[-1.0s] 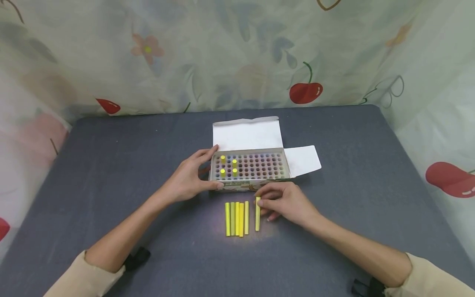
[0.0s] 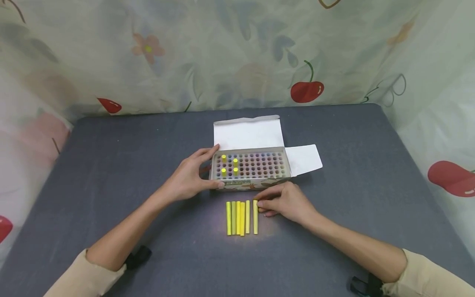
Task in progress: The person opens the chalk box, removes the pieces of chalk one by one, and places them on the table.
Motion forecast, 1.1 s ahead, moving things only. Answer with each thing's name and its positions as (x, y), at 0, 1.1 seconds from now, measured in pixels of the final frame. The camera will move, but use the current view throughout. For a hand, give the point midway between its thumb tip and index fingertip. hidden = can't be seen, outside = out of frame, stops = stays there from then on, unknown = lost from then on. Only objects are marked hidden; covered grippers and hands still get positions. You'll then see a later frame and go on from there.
right hand: (256, 200) (254, 181)

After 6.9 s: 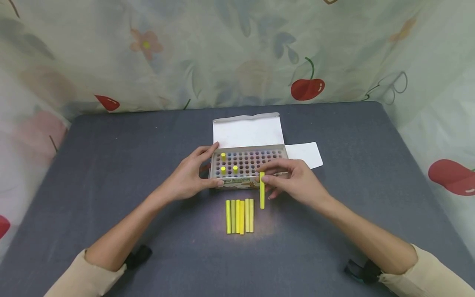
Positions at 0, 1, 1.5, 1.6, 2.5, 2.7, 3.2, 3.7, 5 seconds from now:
yellow chalk stick: (262, 191) (260, 213) (259, 216) stops
right hand: (259, 176) (257, 197) (257, 198) (257, 199) (256, 195) (255, 192) (253, 180) (248, 168) (233, 172)

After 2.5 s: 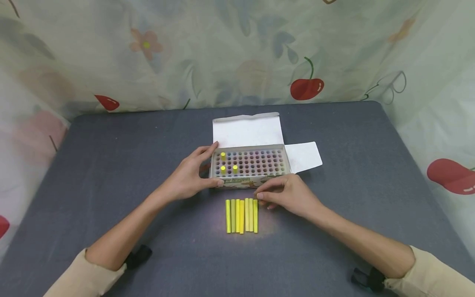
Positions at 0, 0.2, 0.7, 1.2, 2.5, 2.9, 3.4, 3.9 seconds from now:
right hand: (256, 195) (255, 192) (253, 179) (247, 167) (233, 171) (234, 170) (235, 166) (237, 158)

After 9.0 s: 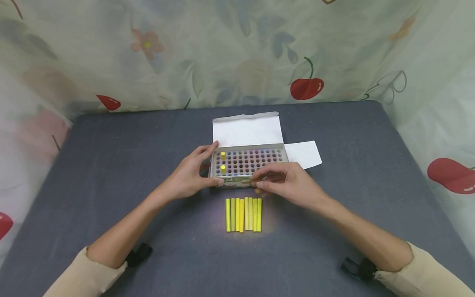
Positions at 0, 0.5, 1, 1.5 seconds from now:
right hand: (254, 183) (248, 170) (241, 159) (231, 152)

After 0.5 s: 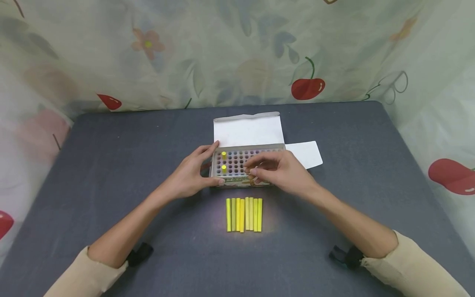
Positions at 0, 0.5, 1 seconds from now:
right hand: (248, 170) (242, 159) (232, 152)

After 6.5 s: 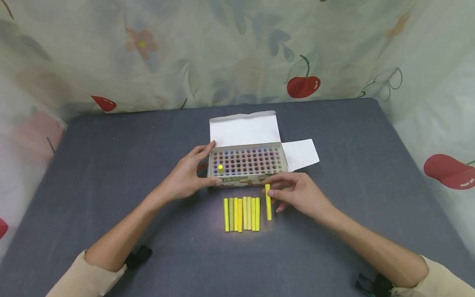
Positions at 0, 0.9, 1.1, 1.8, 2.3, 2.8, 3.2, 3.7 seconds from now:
yellow chalk stick: (269, 202) (265, 212) (264, 213) stops
right hand: (264, 188) (262, 197) (263, 197) (264, 194) (257, 186) (252, 176) (244, 167) (231, 163)

